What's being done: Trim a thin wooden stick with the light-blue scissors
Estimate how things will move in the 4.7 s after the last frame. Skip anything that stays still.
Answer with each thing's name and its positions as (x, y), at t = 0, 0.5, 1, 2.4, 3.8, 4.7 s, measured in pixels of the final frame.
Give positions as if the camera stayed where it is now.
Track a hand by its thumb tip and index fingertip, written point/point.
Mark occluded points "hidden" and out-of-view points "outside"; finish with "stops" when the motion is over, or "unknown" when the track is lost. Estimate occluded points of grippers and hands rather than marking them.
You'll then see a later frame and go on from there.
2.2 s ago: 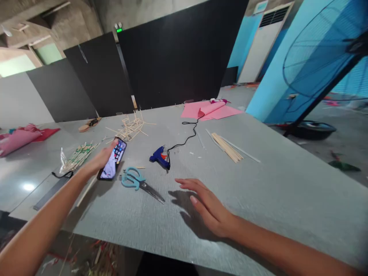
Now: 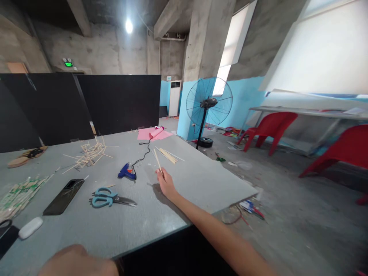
light-blue scissors: (112, 199) (112, 199) hidden (127, 177) (138, 183) (148, 189)
thin wooden stick: (159, 163) (162, 163) (159, 165) (158, 164) (160, 171) (155, 169)

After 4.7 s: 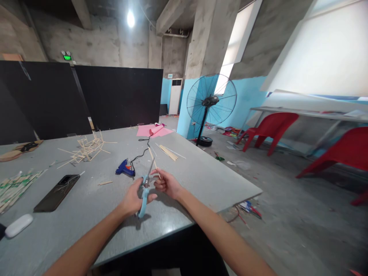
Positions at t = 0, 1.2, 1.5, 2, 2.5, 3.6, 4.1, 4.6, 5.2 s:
light-blue scissors: (146, 186) (138, 182) (136, 181) (138, 183) stops
thin wooden stick: (155, 163) (147, 172) (145, 171) (143, 171) (147, 176) stops
right hand: (157, 169)/(153, 175) (152, 176)/(154, 178) (152, 176)/(153, 178) (150, 176)/(151, 180) (147, 182)/(148, 184) stops

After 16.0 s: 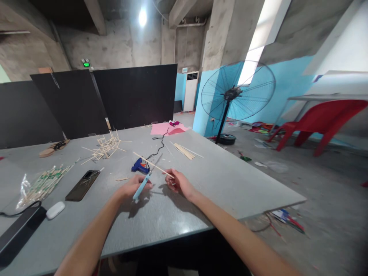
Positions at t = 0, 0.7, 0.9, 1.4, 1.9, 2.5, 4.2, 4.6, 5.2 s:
light-blue scissors: (147, 179) (146, 167) (149, 166) (150, 166) (148, 168) (150, 168) (150, 173) (152, 172) (145, 172)
thin wooden stick: (154, 165) (141, 157) (145, 156) (146, 156) (145, 157) (148, 157) (149, 163) (151, 162) (143, 162)
left hand: (154, 187)/(150, 189) (157, 173)/(153, 179) (159, 176)/(155, 178) (150, 174)/(158, 173) (166, 192)/(161, 173) (165, 195)/(160, 175) (161, 187)/(158, 179) (161, 186)/(157, 180) (149, 180)/(149, 177)
right hand: (170, 169)/(164, 175) (147, 187)/(145, 171) (149, 184)/(147, 171) (150, 185)/(149, 171) (150, 187)/(149, 171) (150, 189)/(149, 170) (146, 201)/(150, 170) (146, 200)/(150, 170) (161, 169)/(166, 152)

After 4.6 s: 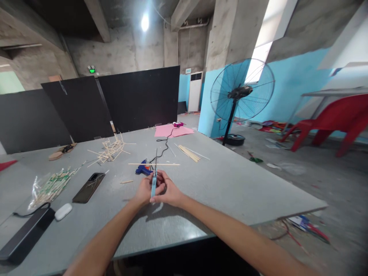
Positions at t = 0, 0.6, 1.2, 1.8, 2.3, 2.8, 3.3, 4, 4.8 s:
thin wooden stick: (154, 164) (147, 165) (153, 168) (154, 170) (155, 171) (154, 172) (155, 170) (155, 166) (157, 163)
left hand: (165, 189)/(161, 183) (153, 183)/(153, 180) (156, 186)/(156, 184) (160, 186)/(159, 185) (160, 189)/(160, 187) (163, 190)/(160, 187) (162, 189)/(159, 185) (162, 186)/(159, 184) (164, 185)/(160, 184)
right hand: (150, 203)/(154, 172) (165, 171)/(170, 155) (166, 173)/(161, 172) (167, 174)/(161, 172) (168, 174)/(163, 172) (168, 174)/(162, 173) (168, 174)/(161, 171) (168, 172)/(161, 169) (169, 168)/(163, 167)

